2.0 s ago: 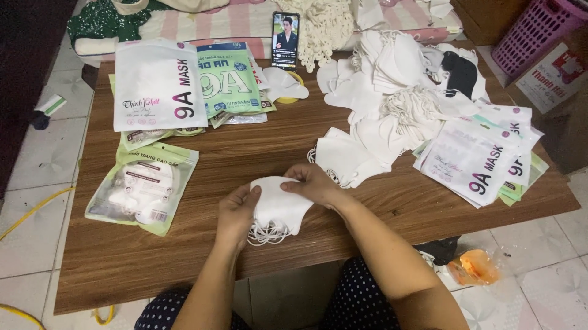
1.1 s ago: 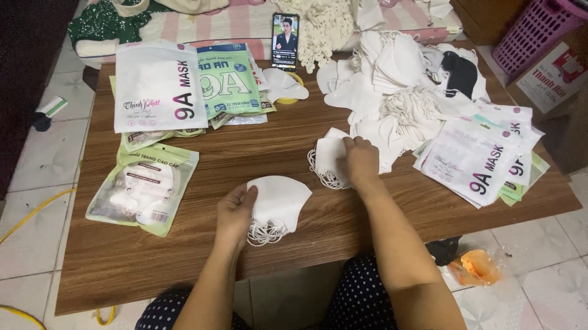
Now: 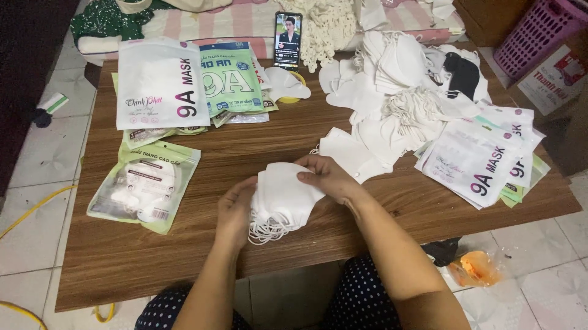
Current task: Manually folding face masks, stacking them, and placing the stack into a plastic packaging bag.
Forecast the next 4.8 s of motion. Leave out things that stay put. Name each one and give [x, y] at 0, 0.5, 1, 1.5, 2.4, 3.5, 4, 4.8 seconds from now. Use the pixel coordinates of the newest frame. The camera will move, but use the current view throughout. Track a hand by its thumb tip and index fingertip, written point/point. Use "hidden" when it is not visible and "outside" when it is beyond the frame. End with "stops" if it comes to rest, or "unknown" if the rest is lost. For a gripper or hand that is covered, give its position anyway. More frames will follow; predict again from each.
left hand: [252, 188]/[258, 179] [253, 186]/[257, 185] [245, 184]/[246, 178] [257, 185]/[256, 180] [255, 190]/[255, 187] [243, 183]/[248, 181] [254, 190]/[258, 187] [242, 183]/[243, 172]
right hand: [299, 176]/[294, 166] [293, 182]/[291, 174] [315, 160]/[315, 154] [285, 190]/[284, 185] [340, 163]/[350, 143] [304, 183]/[300, 171] [291, 188]/[287, 179] [297, 168]/[295, 164]

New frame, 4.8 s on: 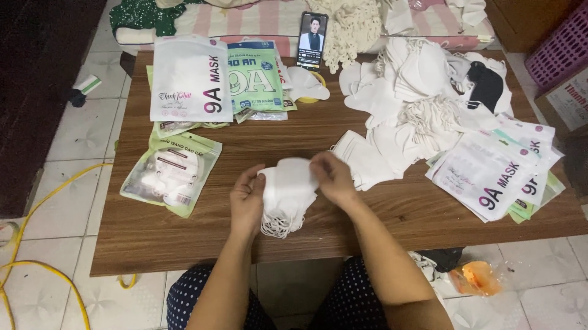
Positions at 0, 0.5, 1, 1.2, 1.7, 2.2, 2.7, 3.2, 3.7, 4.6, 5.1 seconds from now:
stack of white face masks: [288, 196] [287, 197] [285, 200] [266, 186] [250, 179] [270, 191] [273, 192] [267, 189] [290, 204] [284, 199] [283, 197]
small bundle of white face masks: hidden hidden hidden hidden [281, 210] [340, 166] stops
left hand: [260, 177]/[261, 167] [263, 175]/[266, 168] [265, 179]/[266, 172] [232, 173]/[231, 165] [220, 174]/[211, 162] [250, 183]/[238, 165] [255, 187]/[252, 174] [255, 185]/[254, 173] [275, 188]/[275, 182] [267, 185]/[271, 184] [265, 185]/[269, 183]
right hand: [312, 167]/[310, 163] [306, 173]/[304, 169] [300, 178]/[298, 175] [294, 182]/[303, 168] [276, 211]/[284, 186] [349, 172]/[362, 143] [351, 172]/[359, 154] [350, 163]/[354, 156] [295, 192]/[300, 184] [345, 172]/[353, 153] [348, 164]/[350, 155]

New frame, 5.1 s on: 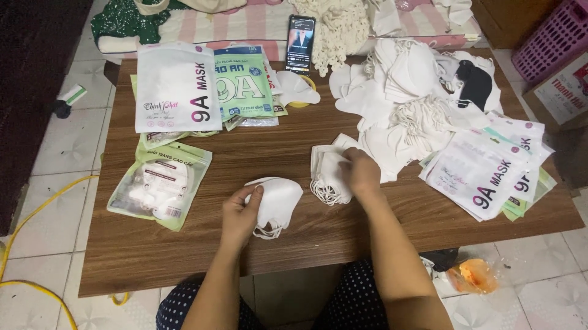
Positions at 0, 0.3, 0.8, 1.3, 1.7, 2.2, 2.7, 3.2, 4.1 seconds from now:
stack of white face masks: [277, 203] [267, 197] [288, 212] [284, 206] [284, 207] [272, 200] [288, 214] [284, 207] [270, 190]
left hand: [258, 191]/[262, 189] [256, 189]/[258, 185] [270, 196]/[273, 194] [263, 193]/[267, 191] [264, 192]/[267, 191] [257, 191]/[258, 187] [271, 197]/[273, 194] [262, 193]/[266, 190] [251, 188]/[252, 174]
right hand: [341, 167]/[343, 158] [335, 167]/[337, 159] [290, 197]/[292, 188] [332, 170]/[337, 156] [334, 176]/[342, 154] [336, 163]/[336, 157] [290, 198]/[291, 192] [328, 173]/[335, 153] [338, 172]/[337, 159]

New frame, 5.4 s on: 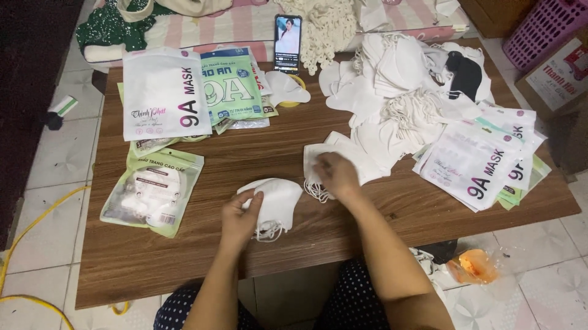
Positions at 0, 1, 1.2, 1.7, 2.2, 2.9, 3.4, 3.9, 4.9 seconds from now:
white folded face mask: hidden [306, 188] [297, 201] hidden hidden hidden hidden hidden hidden
right hand: [315, 169]/[317, 160] [310, 178]/[312, 168] [293, 190]/[295, 180] [297, 178]/[299, 171] [330, 173]/[334, 152] [297, 187]/[296, 179] [311, 169]/[310, 164] [336, 168]/[342, 144] [314, 174]/[315, 166]

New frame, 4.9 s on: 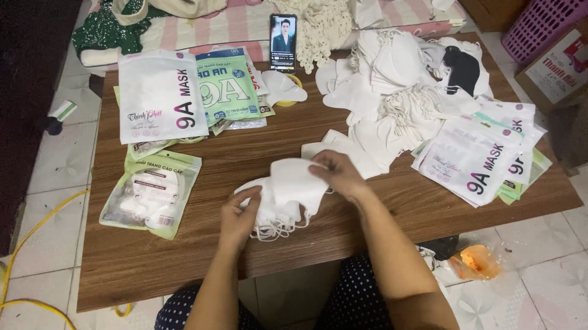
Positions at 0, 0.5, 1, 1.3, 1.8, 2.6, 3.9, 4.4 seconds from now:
stack of white face masks: [272, 208] [281, 206] [283, 206] [282, 207] [275, 203] [276, 205] [249, 192] [257, 197]
left hand: [261, 198]/[264, 190] [260, 194]/[260, 192] [261, 194]/[261, 193] [266, 196]/[267, 194] [246, 189]/[253, 187] [248, 190]/[258, 187] [222, 188]/[230, 182] [237, 191]/[245, 187]
right hand: [312, 173]/[313, 165] [319, 162]/[320, 155] [332, 169]/[341, 143] [333, 169]/[341, 148] [339, 154]/[336, 151] [292, 183]/[290, 181] [333, 173]/[335, 148] [312, 177]/[312, 171]

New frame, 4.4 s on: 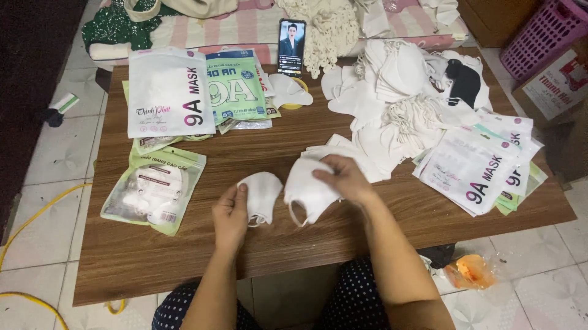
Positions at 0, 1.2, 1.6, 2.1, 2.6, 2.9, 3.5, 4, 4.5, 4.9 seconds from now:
stack of white face masks: [261, 195] [276, 202] [274, 201] [268, 198] [288, 213] [288, 215] [278, 204] [270, 199] [282, 206] [288, 213]
left hand: [242, 188]/[250, 184] [246, 187]/[254, 186] [247, 186]/[256, 187] [249, 188]/[257, 186] [264, 190]/[272, 192] [274, 196]/[276, 194] [257, 190]/[259, 188] [257, 191]/[259, 187] [260, 192]/[265, 189] [270, 194]/[273, 193]
right hand: [316, 177]/[317, 171] [328, 175]/[337, 153] [330, 175]/[335, 158] [323, 172]/[329, 156] [283, 198]/[287, 196] [281, 199]/[286, 197] [330, 175]/[338, 156] [336, 164]/[338, 158] [300, 191]/[302, 184] [287, 196]/[289, 191]

